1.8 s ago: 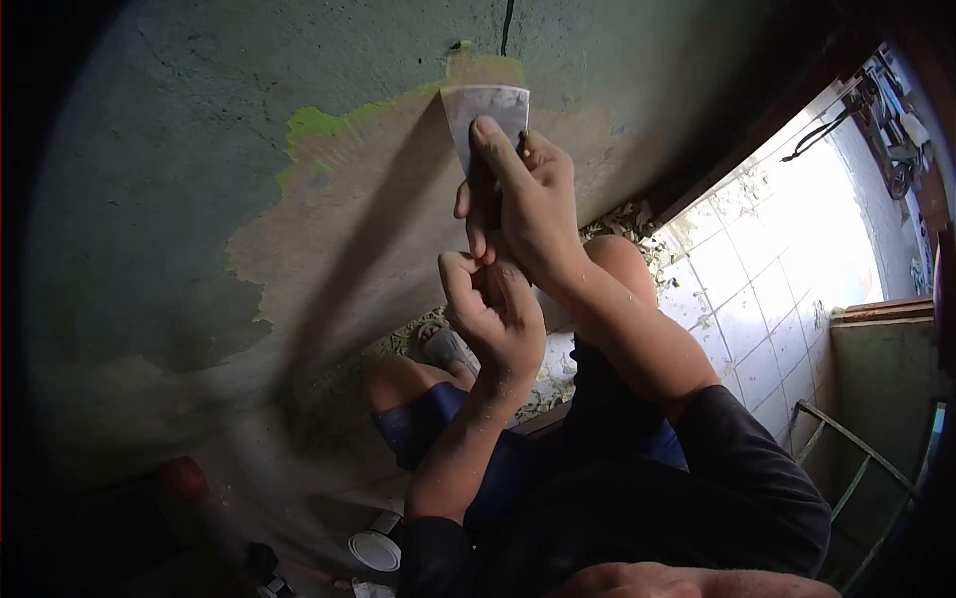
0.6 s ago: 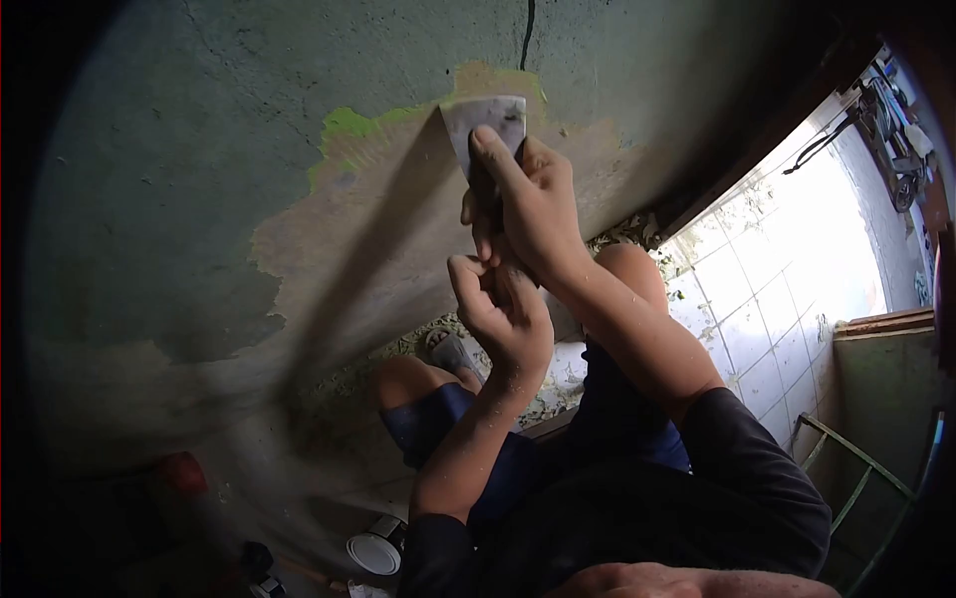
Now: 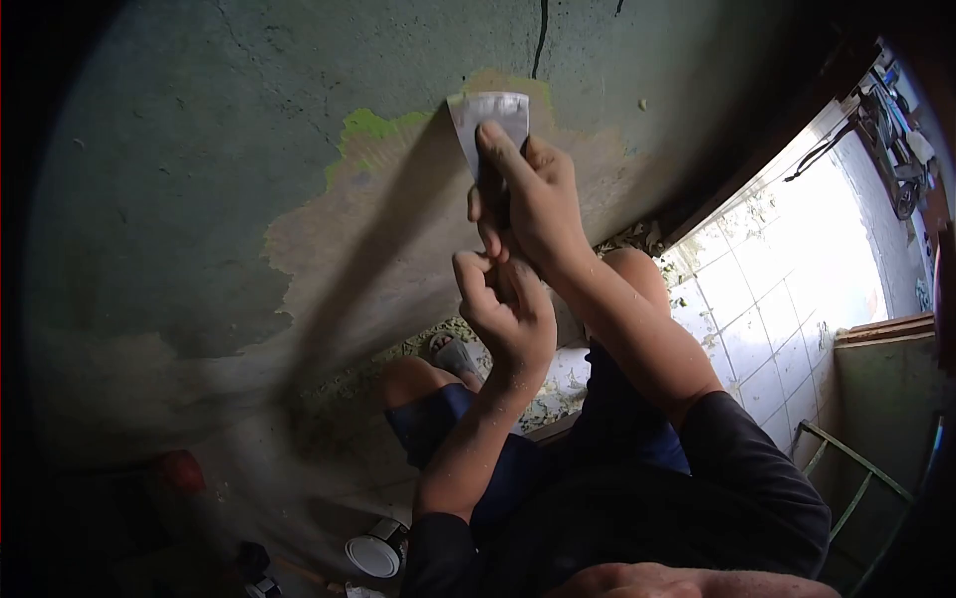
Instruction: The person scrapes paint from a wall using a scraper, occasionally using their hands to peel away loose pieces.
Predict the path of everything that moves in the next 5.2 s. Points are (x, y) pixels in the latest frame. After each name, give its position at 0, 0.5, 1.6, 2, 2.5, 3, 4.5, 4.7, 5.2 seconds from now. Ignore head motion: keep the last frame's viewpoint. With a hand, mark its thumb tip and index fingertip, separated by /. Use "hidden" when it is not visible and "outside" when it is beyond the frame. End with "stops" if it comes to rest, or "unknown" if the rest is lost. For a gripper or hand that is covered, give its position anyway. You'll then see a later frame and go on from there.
metal paint scraper with wooden handle: (490, 164) (510, 153) (535, 215) (545, 214) (550, 206) (552, 199) (542, 189) (559, 186) (559, 196)
left hand: (511, 255)/(503, 265) (523, 241)/(515, 251) (539, 256)/(527, 272) (546, 252)/(533, 271) (557, 260)/(544, 260) (552, 259)/(542, 258) (534, 226)/(517, 239) (552, 225)/(538, 236) (564, 237)/(552, 248)
right hand: (490, 128)/(485, 178) (521, 106)/(501, 146) (566, 173)/(535, 208) (582, 173)/(539, 199) (565, 185)/(545, 210) (566, 181)/(550, 212) (556, 159)/(533, 188) (575, 164)/(551, 191) (568, 169)/(551, 197)

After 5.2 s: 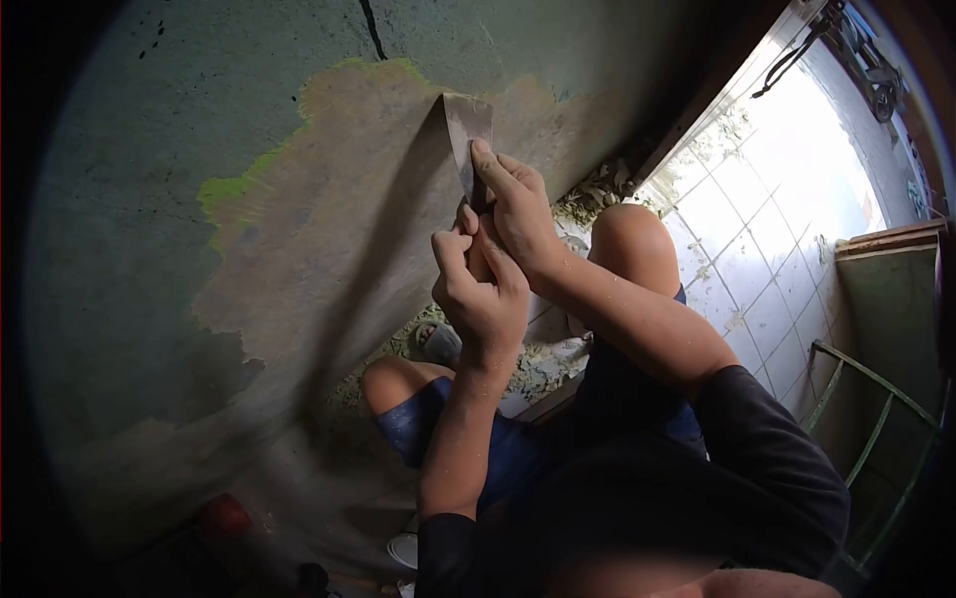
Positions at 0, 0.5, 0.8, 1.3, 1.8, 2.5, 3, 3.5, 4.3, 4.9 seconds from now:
metal paint scraper with wooden handle: (472, 176) (473, 186) (482, 169) (458, 177) (493, 140) (453, 173) (444, 175) (453, 171) (439, 139) (465, 193)
left hand: (486, 224)/(475, 240) (489, 237)/(474, 245) (494, 221)/(485, 233) (465, 233)/(458, 248) (498, 190)/(483, 207) (467, 227)/(460, 248) (457, 231)/(449, 247) (468, 228)/(457, 249) (438, 201)/(427, 224) (484, 244)/(470, 254)
right hand: (478, 141)/(468, 177) (478, 151)/(468, 185) (488, 132)/(475, 175) (466, 140)/(452, 183) (507, 101)/(488, 147) (460, 134)/(450, 181) (456, 124)/(440, 174) (457, 127)/(449, 179) (468, 86)/(427, 148) (472, 152)/(459, 190)

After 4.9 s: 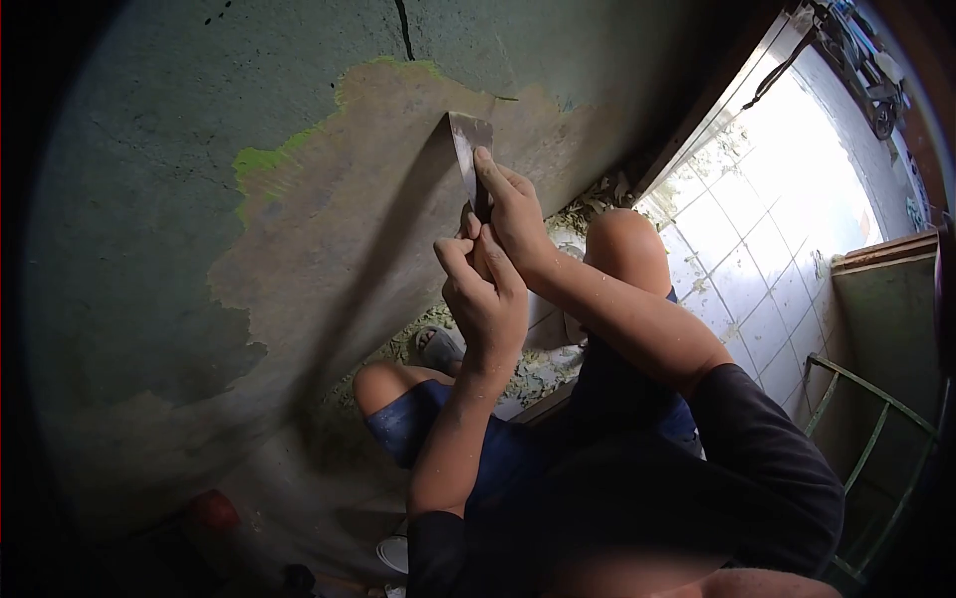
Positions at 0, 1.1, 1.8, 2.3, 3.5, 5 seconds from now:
metal paint scraper with wooden handle: (474, 187) (499, 178) (537, 136) (532, 153) (513, 168) (505, 176)
left hand: (489, 233)/(476, 243) (503, 220)/(492, 233) (532, 169)/(518, 179) (531, 186)/(521, 203) (518, 210)/(508, 222) (515, 214)/(505, 227)
right hand: (481, 150)/(468, 185) (511, 147)/(487, 183) (549, 108)/(520, 136) (535, 125)/(519, 167) (520, 131)/(509, 175) (509, 130)/(498, 175)

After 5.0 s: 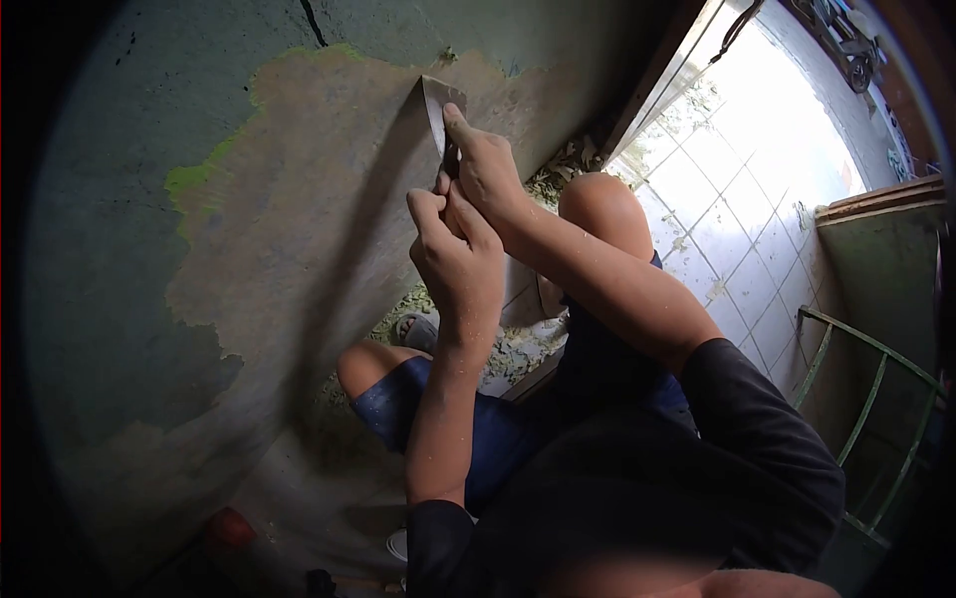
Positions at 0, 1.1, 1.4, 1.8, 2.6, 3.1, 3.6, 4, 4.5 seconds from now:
metal paint scraper with wooden handle: (445, 149) (454, 125) (451, 129) (445, 135) (437, 128) (432, 140) (429, 145) (448, 99) (442, 157)
left hand: (458, 188)/(450, 203) (463, 177)/(453, 189) (464, 176)/(454, 190) (458, 187)/(452, 197) (451, 179)/(443, 194) (447, 184)/(439, 200) (447, 196)/(439, 212) (450, 147)/(441, 161) (443, 193)/(435, 213)
right hand: (446, 101)/(440, 149) (454, 83)/(439, 136) (454, 84)/(447, 138) (447, 94)/(441, 148) (436, 83)/(430, 137) (431, 88)/(428, 141) (430, 93)/(424, 149) (459, 58)/(443, 108) (486, 102)/(460, 157)

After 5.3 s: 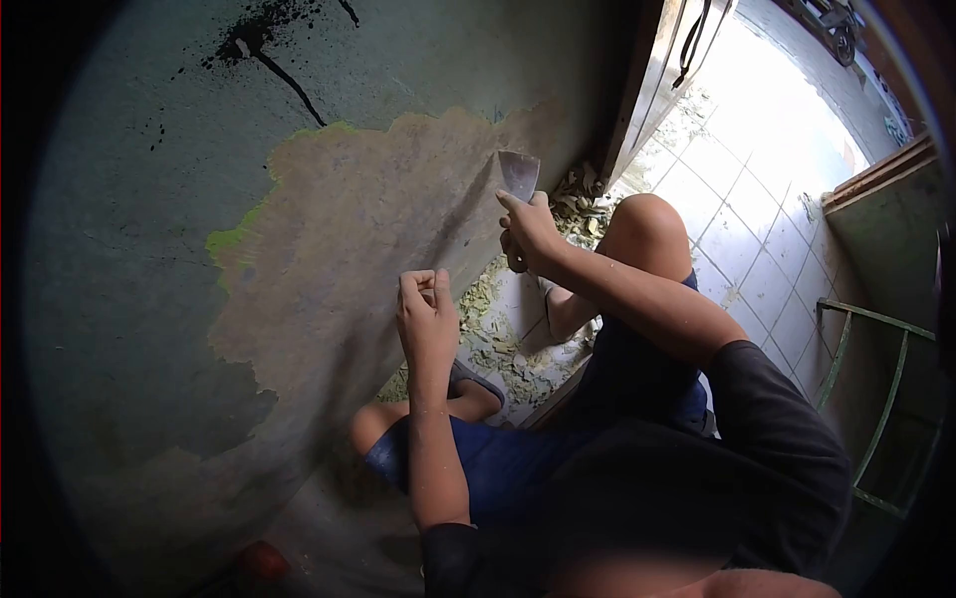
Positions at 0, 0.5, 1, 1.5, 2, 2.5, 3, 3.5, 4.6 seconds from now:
metal paint scraper with wooden handle: (518, 200) (473, 208) (425, 236) (405, 210) (389, 219) (368, 257) (369, 275) (338, 298) (300, 369)
left hand: (441, 273)/(432, 282) (426, 276)/(419, 284) (407, 318)/(402, 328) (415, 318)/(405, 329) (404, 315)/(394, 325) (404, 327)/(392, 337) (400, 334)/(389, 344) (371, 355)/(364, 364) (332, 379)/(333, 373)
right hand: (501, 194)/(516, 207) (454, 225)/(482, 187) (429, 260)/(425, 212) (414, 255)/(406, 204) (396, 255)/(381, 205) (383, 281)/(357, 237) (385, 288)/(353, 253) (363, 317)/(322, 290) (322, 375)/(281, 351)

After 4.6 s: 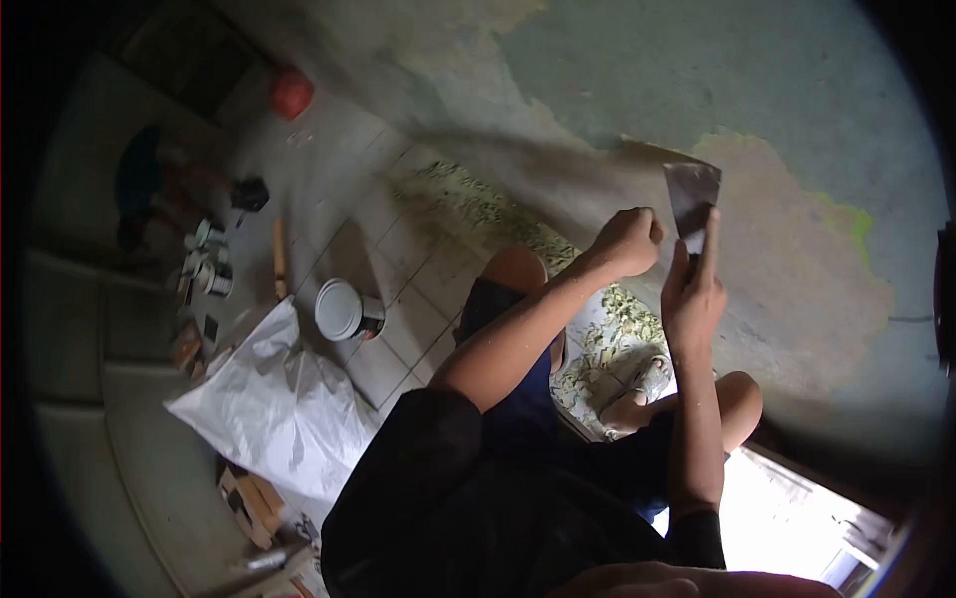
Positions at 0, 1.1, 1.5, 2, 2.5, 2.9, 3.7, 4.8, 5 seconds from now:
metal paint scraper with wooden handle: (693, 227) (613, 247) (619, 237) (655, 224) (673, 232) (671, 219) (680, 213) (685, 206) (686, 204)
left hand: (648, 238)/(652, 238) (622, 172)/(618, 215) (612, 167)/(616, 204) (654, 171)/(655, 201) (675, 185)/(671, 211) (676, 183)/(676, 201) (682, 176)/(676, 193) (681, 162)/(672, 188) (681, 156)/(674, 184)
right hand: (682, 250)/(718, 213) (586, 272)/(593, 286) (593, 263)/(607, 268) (646, 221)/(647, 227) (673, 217)/(670, 233) (675, 208)/(666, 220) (683, 203)/(673, 206) (687, 193)/(680, 189) (691, 189)/(683, 186)

